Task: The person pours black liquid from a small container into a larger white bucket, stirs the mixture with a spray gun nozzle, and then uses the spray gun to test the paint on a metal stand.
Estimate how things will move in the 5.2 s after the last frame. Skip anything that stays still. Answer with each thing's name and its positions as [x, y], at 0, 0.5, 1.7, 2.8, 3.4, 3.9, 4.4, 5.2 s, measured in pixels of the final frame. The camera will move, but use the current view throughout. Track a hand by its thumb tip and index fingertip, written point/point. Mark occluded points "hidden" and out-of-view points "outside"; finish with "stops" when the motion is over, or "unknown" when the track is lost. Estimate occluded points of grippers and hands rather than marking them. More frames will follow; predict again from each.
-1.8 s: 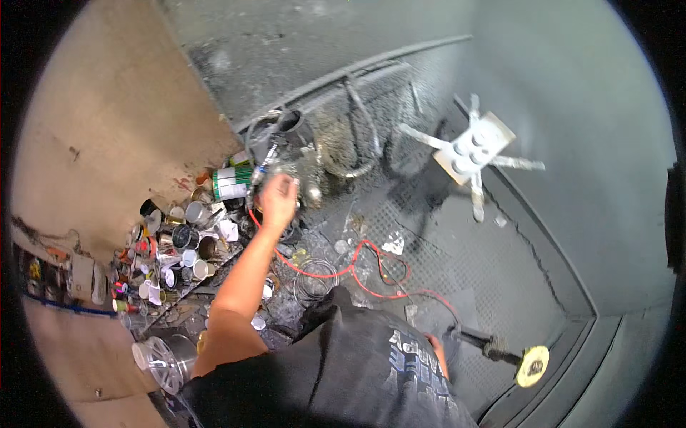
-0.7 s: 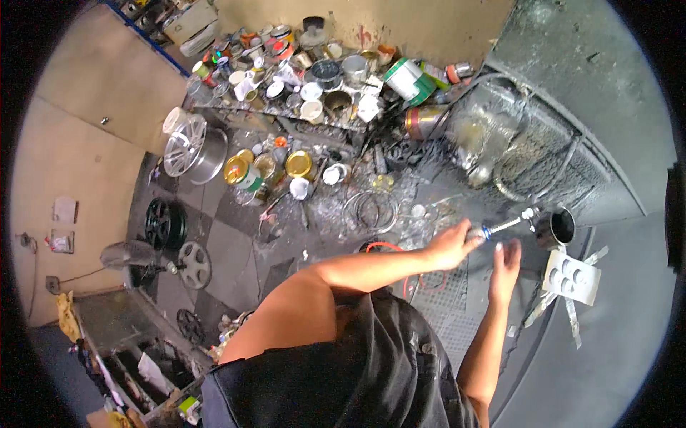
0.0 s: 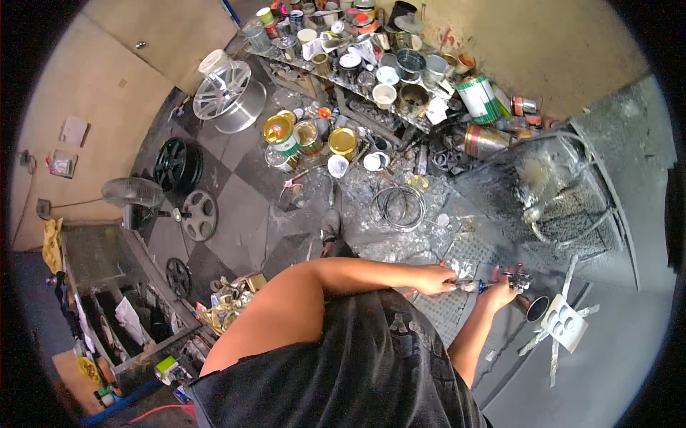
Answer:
metal spray gun with paint cup: [517, 287] [494, 157] [397, 86] [385, 80] [367, 68] [386, 115] [389, 123] [365, 71]
red air hose: [442, 267] [394, 244] [371, 180] [366, 161] [355, 135] [377, 158] [402, 185] [387, 147]
white paper cone strainer: hidden hidden hidden hidden hidden hidden [365, 52] [358, 26]
left hand: [451, 291]/[451, 284] [410, 211]/[411, 209] [360, 76]/[353, 59] [348, 58]/[345, 61] [347, 62]/[345, 64] [361, 59]/[365, 59] [360, 43]/[361, 43] [352, 15]/[356, 13]
right hand: [506, 272]/[520, 267] [476, 149]/[489, 140] [379, 106]/[392, 99] [371, 102]/[387, 94] [353, 88]/[367, 86] [368, 130]/[384, 132] [369, 142]/[382, 137] [350, 95]/[362, 87]

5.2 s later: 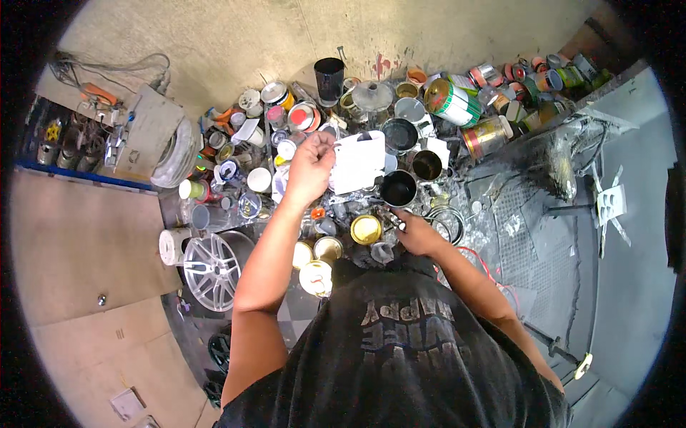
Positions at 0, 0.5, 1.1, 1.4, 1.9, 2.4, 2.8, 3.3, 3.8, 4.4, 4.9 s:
metal spray gun with paint cup: [397, 201] [432, 203] [593, 158] [582, 137] [586, 142] stops
red air hose: [478, 260] [486, 271] [486, 233] [482, 214] [495, 210] stops
white paper cone strainer: [357, 163] [336, 175] [386, 219] [398, 245] [390, 240] [319, 298] [307, 306] [335, 181] [600, 139] [614, 140] [614, 136]
tall black paint cup: [329, 80] [329, 80] [329, 80] [329, 80] [329, 80] [334, 75] [325, 68] [436, 98] [609, 184] [631, 172] [628, 147]
left hand: [333, 151]/[336, 145] [313, 169]/[312, 161] [361, 225]/[363, 224] [377, 248]/[375, 249] [372, 239]/[368, 241] [308, 306]/[307, 308] [298, 316]/[296, 316] [311, 185]/[310, 181] [585, 119]/[587, 115] [610, 129]/[611, 127] [608, 139]/[614, 124]
right hand: [399, 232]/[394, 210] [420, 228]/[420, 211] [586, 136]/[576, 134] [581, 120]/[568, 121] [438, 191]/[436, 170] [322, 85]/[346, 74] [312, 76]/[338, 61] [423, 123]/[449, 87] [596, 188]/[618, 185] [623, 183]/[642, 172] [622, 161]/[639, 145]

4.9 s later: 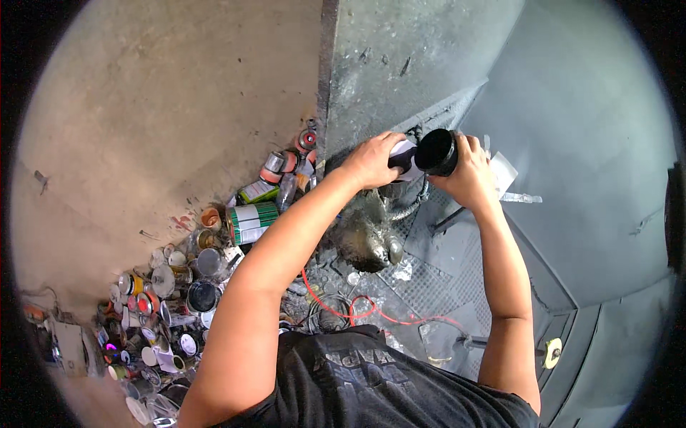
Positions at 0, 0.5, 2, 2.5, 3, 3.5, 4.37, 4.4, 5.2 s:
tall black paint cup: [437, 153] [433, 150] [448, 158] [423, 182] [198, 244] [175, 225] [182, 245] stops
left hand: [400, 168]/[403, 139] [400, 184]/[388, 138] [376, 201]/[361, 161] [251, 364]/[255, 355] [222, 402]/[225, 396] outside [270, 414]/[272, 414] [265, 411]/[267, 413] [239, 404]/[246, 404]
right hand: [437, 179]/[457, 133] [439, 176]/[448, 127] [438, 145]/[468, 138] [450, 174]/[456, 153] [201, 245]/[209, 215] [166, 220]/[181, 208] [260, 254]/[262, 239] [280, 262]/[281, 248] [373, 378]/[379, 368]

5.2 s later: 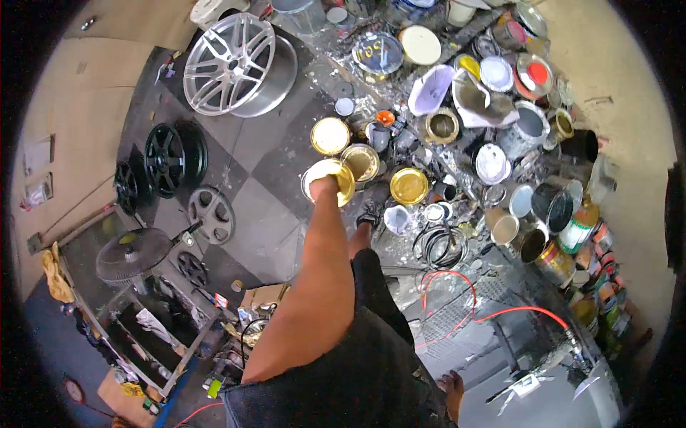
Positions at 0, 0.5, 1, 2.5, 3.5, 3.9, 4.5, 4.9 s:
green and white can with gold top: [330, 183] [344, 194] [440, 358] outside outside stops
left hand: [327, 170]/[326, 176] [349, 184]/[348, 183] [438, 354]/[432, 346] outside outside stops
right hand: [448, 378]/[450, 371] [415, 368]/[417, 363] [406, 365]/[403, 360] outside outside stops

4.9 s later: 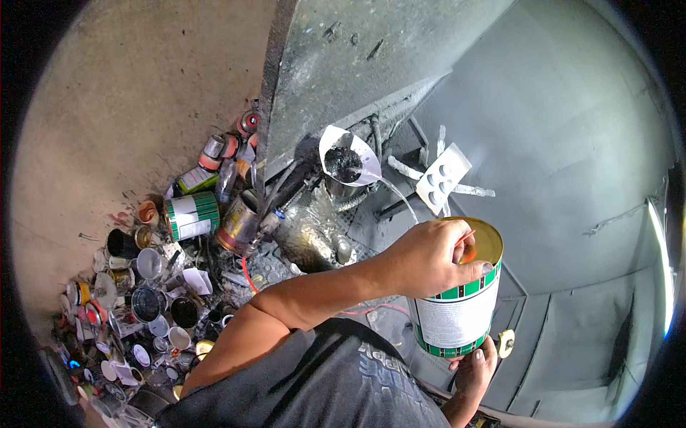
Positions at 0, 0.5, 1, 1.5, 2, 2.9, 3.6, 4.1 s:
green and white can with gold top: [457, 295] [453, 290] [454, 288] [470, 279] [385, 323] [223, 402] [209, 408] [209, 410]
left hand: [487, 272]/[461, 256] [482, 264]/[456, 248] [483, 260]/[455, 245] [502, 231]/[475, 226] [410, 317]/[387, 310] [232, 395]/[230, 395] [220, 404]/[213, 404] [260, 387]/[258, 385]
right hand: [481, 349]/[470, 335] [480, 345]/[470, 329] [485, 340]/[475, 323] [495, 313]/[476, 294] [388, 304]/[375, 304] [363, 364]/[370, 361] [388, 378]/[399, 373] [333, 314]/[335, 302]

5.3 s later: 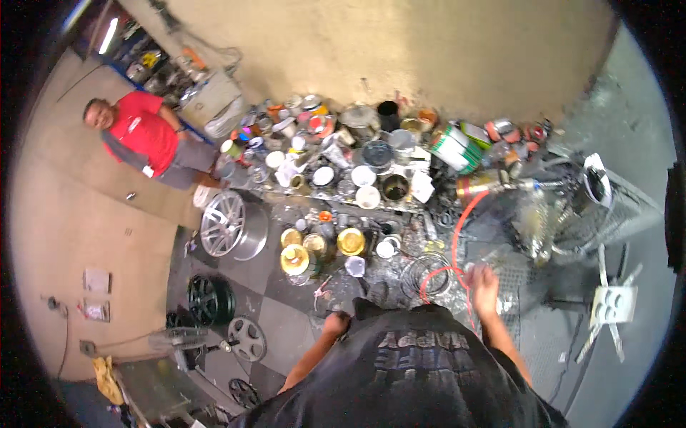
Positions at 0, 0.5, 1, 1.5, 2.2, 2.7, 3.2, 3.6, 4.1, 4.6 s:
left hand: [349, 318]/[347, 317] [412, 258]/[411, 254] [422, 287]/[421, 281] [419, 293]/[421, 287] [424, 297]/[421, 289] [433, 278]/[433, 275] [426, 282]/[430, 277] [428, 279]/[430, 273] [423, 270]/[426, 268] [436, 277]/[438, 268]
right hand: [477, 269]/[470, 276] [476, 254]/[473, 270] [424, 291]/[433, 291] [425, 298]/[431, 296] [427, 293]/[430, 290] [438, 289]/[440, 284] [431, 280]/[439, 280] [431, 283]/[438, 282] [427, 282]/[435, 282] [449, 274]/[444, 266]

